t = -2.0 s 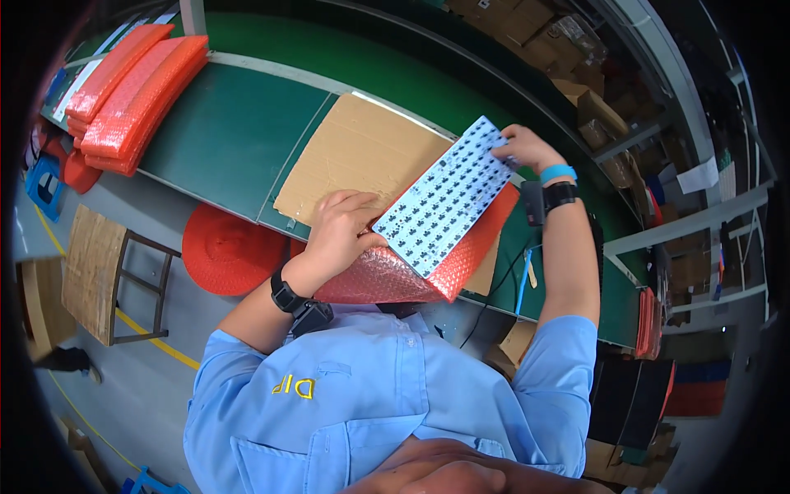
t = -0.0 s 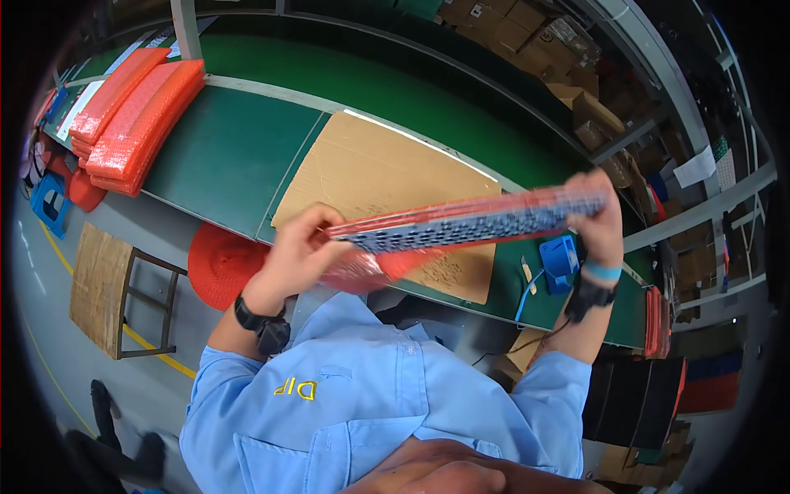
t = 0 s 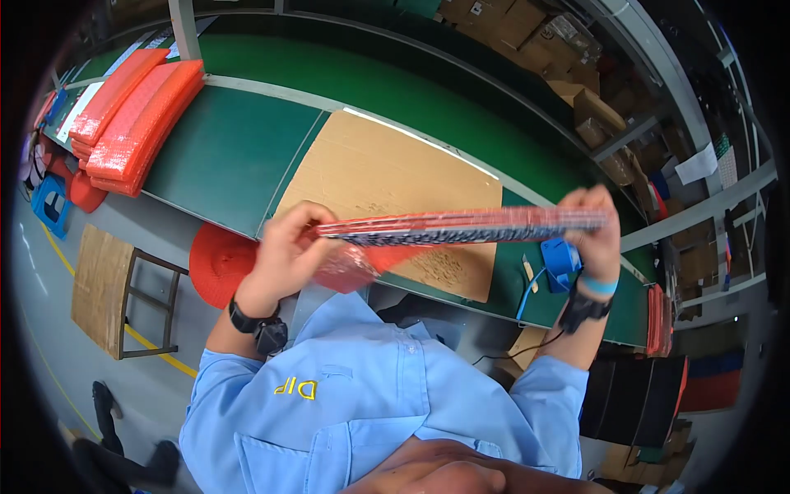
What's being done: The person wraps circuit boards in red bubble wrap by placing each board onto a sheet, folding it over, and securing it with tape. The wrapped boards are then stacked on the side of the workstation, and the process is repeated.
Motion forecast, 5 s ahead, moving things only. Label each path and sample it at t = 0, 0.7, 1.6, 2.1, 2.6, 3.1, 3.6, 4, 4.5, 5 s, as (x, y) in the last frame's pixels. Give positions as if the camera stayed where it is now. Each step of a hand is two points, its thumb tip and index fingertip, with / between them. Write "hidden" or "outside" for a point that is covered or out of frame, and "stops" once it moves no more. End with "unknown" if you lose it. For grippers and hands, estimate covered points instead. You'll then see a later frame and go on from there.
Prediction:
stack of circuit boards in red bubble wrap: (459, 227) (467, 252) (476, 253) (479, 250) (537, 248) (530, 235) (462, 198) (432, 202) (422, 198) (458, 186)
red bubble wrap strip from a roll: (355, 266) (318, 262) (326, 262) (323, 264) (349, 263) (320, 252) (332, 277) (331, 294) (334, 301) (348, 271)
left hand: (338, 239)/(334, 229) (355, 225)/(354, 215) (370, 224)/(365, 212) (365, 223)/(364, 208) (347, 267)/(348, 257) (228, 266)/(228, 265) (262, 311)/(270, 308) (262, 322)/(272, 319) (265, 325)/(274, 323) (259, 267)/(259, 264)
right hand: (562, 235)/(581, 211) (513, 280)/(516, 263) (515, 287)/(525, 267) (520, 284)/(522, 267) (622, 298)/(630, 265) (672, 268)/(680, 223) (521, 174)/(520, 157) (396, 245)/(408, 213) (382, 235)/(397, 201) (403, 219)/(419, 192)

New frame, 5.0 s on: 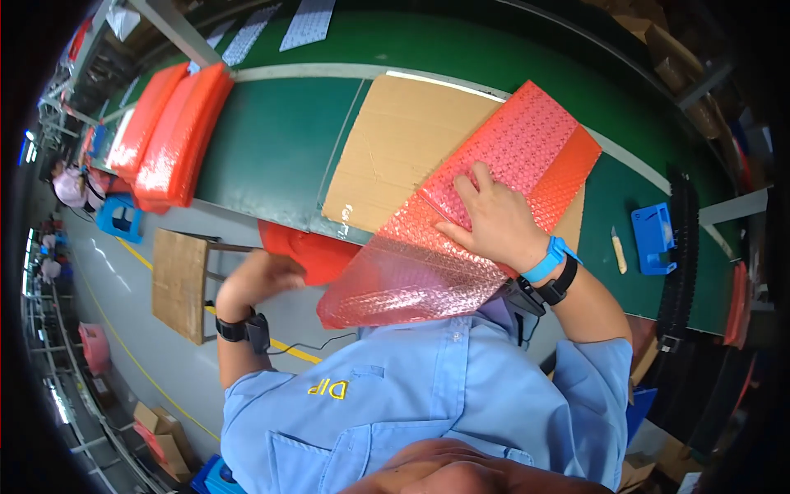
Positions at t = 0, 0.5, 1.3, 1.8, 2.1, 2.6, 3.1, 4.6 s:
stack of circuit boards in red bubble wrap: (512, 170) (547, 147) (547, 138) (542, 133) (545, 122) (539, 125) (531, 119) (552, 150)
white keyboard circuit board: (309, 22) (334, 5) (284, 104) (273, 146) stops
white keyboard circuit board: (251, 35) (251, 35) (251, 35) (298, 18) (293, 14) (260, 68) (287, 103) (287, 103)
white keyboard circuit board: (212, 43) (212, 43) (212, 43) (212, 43) (212, 43) (212, 43) (267, 22) outside
left hand: (302, 280)/(302, 274) (349, 31)/(301, 26) (228, 126)/(266, 127) (307, 38)/(281, 37) (306, 32)/(266, 29) (258, 96)/(225, 92) (264, 29)/(253, 30) outside/(418, 2)
right hand: (449, 217)/(465, 182) (473, 193)/(489, 175) (481, 182)/(496, 168) (476, 180)/(492, 165) (480, 171)/(492, 154) (480, 173)/(492, 158) (474, 168)/(488, 153) (494, 181)/(502, 168)

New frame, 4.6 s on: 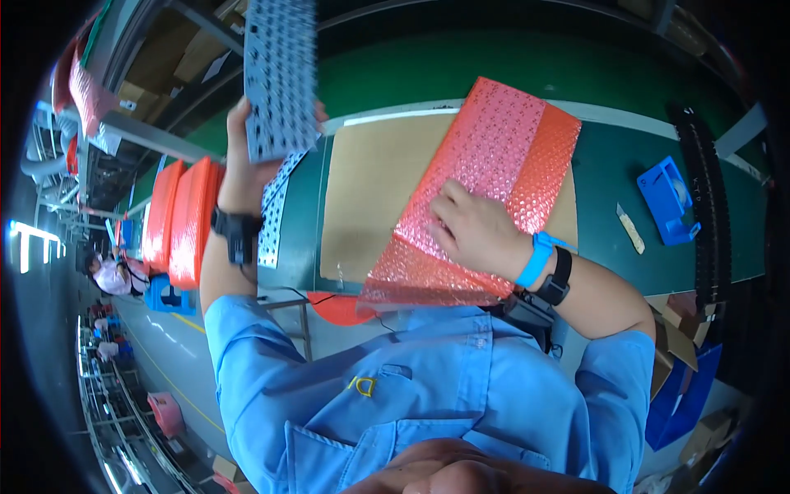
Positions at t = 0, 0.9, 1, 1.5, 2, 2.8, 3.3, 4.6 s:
stack of circuit boards in red bubble wrap: (491, 170) (452, 251) (443, 278) (453, 257) (448, 252) (442, 250) (450, 252) (437, 358)
white keyboard circuit board: (280, 74) (445, 125) (449, 195) (433, 220) (426, 219) (423, 219) (438, 216) (591, 74)
red bubble wrap strip from a roll: (420, 279) (420, 279) (420, 279) (420, 279) (420, 279) (420, 279) (418, 303) (390, 321)
left hand: (240, 95)/(301, 84) (381, 290)/(360, 264) (380, 288)/(364, 264) (373, 278)/(362, 262) (366, 276)/(357, 260) (362, 277)/(353, 259) (365, 281)/(353, 263) (319, 378)/(331, 375)
right hand: (434, 229)/(441, 212) (519, 177)/(504, 150) (501, 202)/(468, 189) (492, 150)/(501, 116) (463, 148)/(469, 115) (449, 151)/(453, 116) (468, 141)/(477, 128) (640, 73)/outside

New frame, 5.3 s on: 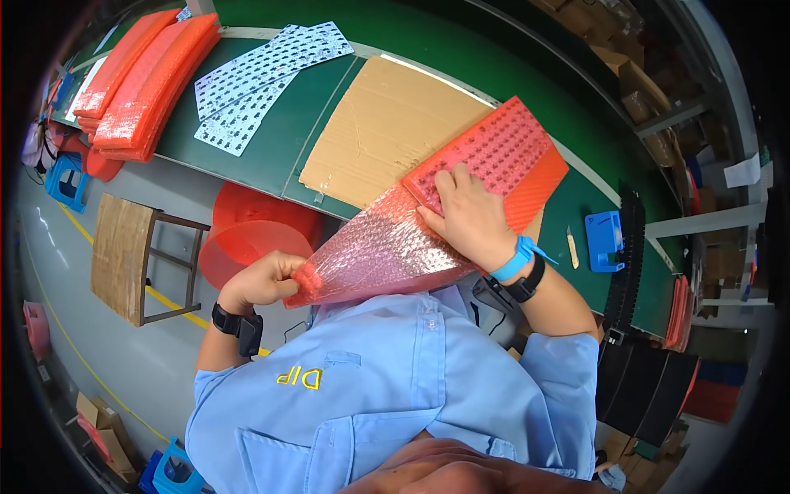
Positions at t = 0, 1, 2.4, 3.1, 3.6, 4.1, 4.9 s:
stack of circuit boards in red bubble wrap: (488, 167) (546, 171) (501, 205) (546, 174) (511, 222) (541, 226) (546, 226)
white keyboard circuit board: (270, 64) (302, 46) (487, 161) (540, 174) (494, 235) (512, 243) (519, 237)
white keyboard circuit board: (481, 156) (537, 156) hidden hidden hidden hidden hidden
red bubble wrap strip from a roll: (377, 253) (475, 263) (475, 263) (437, 273) (453, 264) (506, 264) (499, 269)
left hand: (293, 290)/(320, 286) (257, 92)/(253, 34) (438, 197)/(437, 168) (435, 227)/(426, 199) (405, 232)/(395, 205) (446, 230)/(425, 206) (454, 240)/(426, 211)
right hand: (426, 211)/(447, 182) (461, 219)/(485, 184) (552, 114)/(553, 109) (627, 132)/(618, 105) (561, 243)/(571, 217) (567, 265)/(581, 216) (568, 253)/(598, 206)

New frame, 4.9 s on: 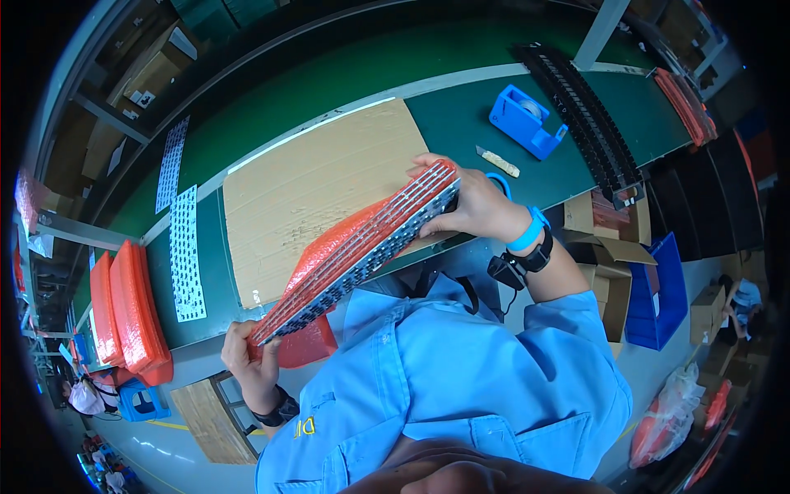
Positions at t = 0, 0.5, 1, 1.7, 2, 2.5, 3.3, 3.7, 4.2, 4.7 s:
stack of circuit boards in red bubble wrap: (358, 251) (360, 255) (319, 301) (268, 163) (306, 234) (302, 212) (344, 177) (365, 154) (379, 119) (370, 115)
white keyboard circuit board: (368, 264) (368, 267) (349, 300) (303, 88) hidden hidden hidden hidden hidden hidden
white keyboard circuit board: (172, 163) (172, 163) (172, 163) (172, 163) (172, 163) (172, 163) (235, 122) (231, 209) stops
cream utility knife: (499, 162) (499, 162) (499, 162) (499, 162) (499, 162) (499, 162) (499, 162) (499, 162) (493, 153) (486, 144)
red bubble wrap strip from a roll: (306, 342) (309, 347) (300, 353) (328, 292) (328, 341) (330, 326) (334, 305) (334, 305) (352, 259) (343, 250)
left hand: (283, 334)/(259, 328) (286, 338)/(263, 333) (276, 363)/(269, 354) (286, 389)/(288, 384) (299, 410)/(303, 403) (294, 402)/(297, 395) (242, 152)/(207, 148) (242, 272)/(211, 258) (316, 264)/(317, 235) (319, 239)/(317, 196)
right hand: (424, 236)/(417, 160) (423, 232)/(412, 186) (430, 282)/(383, 193) (331, 47)/outside (307, 280)/(296, 257) (307, 270)/(296, 237) (311, 271)/(306, 231) (327, 248)/(319, 215) (390, 160)/(383, 138) (498, 152)/(496, 146)

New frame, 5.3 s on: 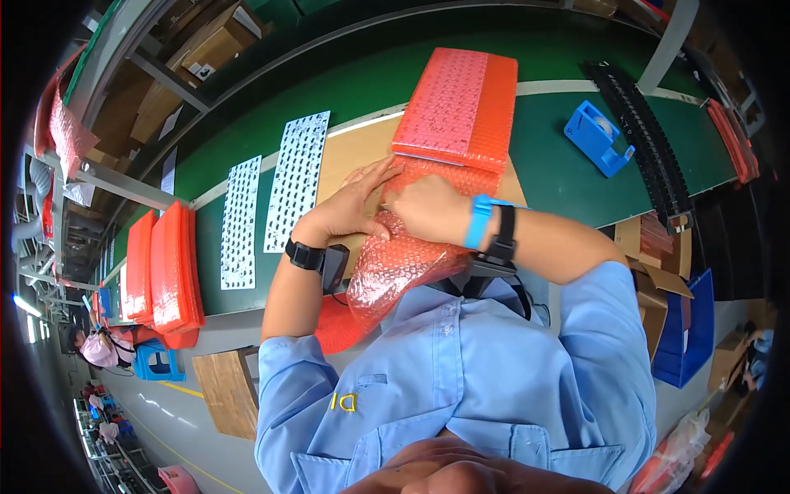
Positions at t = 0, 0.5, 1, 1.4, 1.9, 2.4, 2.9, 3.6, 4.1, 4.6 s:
stack of circuit boards in red bubble wrap: (457, 111) (453, 116) (475, 109) (458, 112) (453, 117) (457, 126) (442, 172) (450, 160) stops
cream utility knife: (390, 200) (541, 208) (583, 172) stops
red bubble wrap strip from a roll: (395, 266) (411, 249) (412, 249) (403, 255) (332, 324) (376, 293) (378, 290) hidden hidden hidden
piece of clear tape: hidden hidden hidden hidden hidden hidden hidden (615, 142) (625, 147) (631, 163)
left hand: (389, 242)/(395, 155) (394, 233)/(388, 165) (389, 224)/(381, 219) (381, 248)/(377, 244) (292, 328)/(294, 321) (406, 232)/(403, 225) (382, 247)/(384, 245) (433, 233)/(435, 220) stops
right hand: (397, 214)/(399, 204) (550, 218)/(556, 213) (406, 181)/(397, 150) (399, 191)/(384, 168) (400, 212)/(384, 183) (433, 253)/(419, 212) (470, 226)/(474, 221) (628, 123)/(627, 137) (647, 127)/(640, 152) (633, 163)/(638, 177)

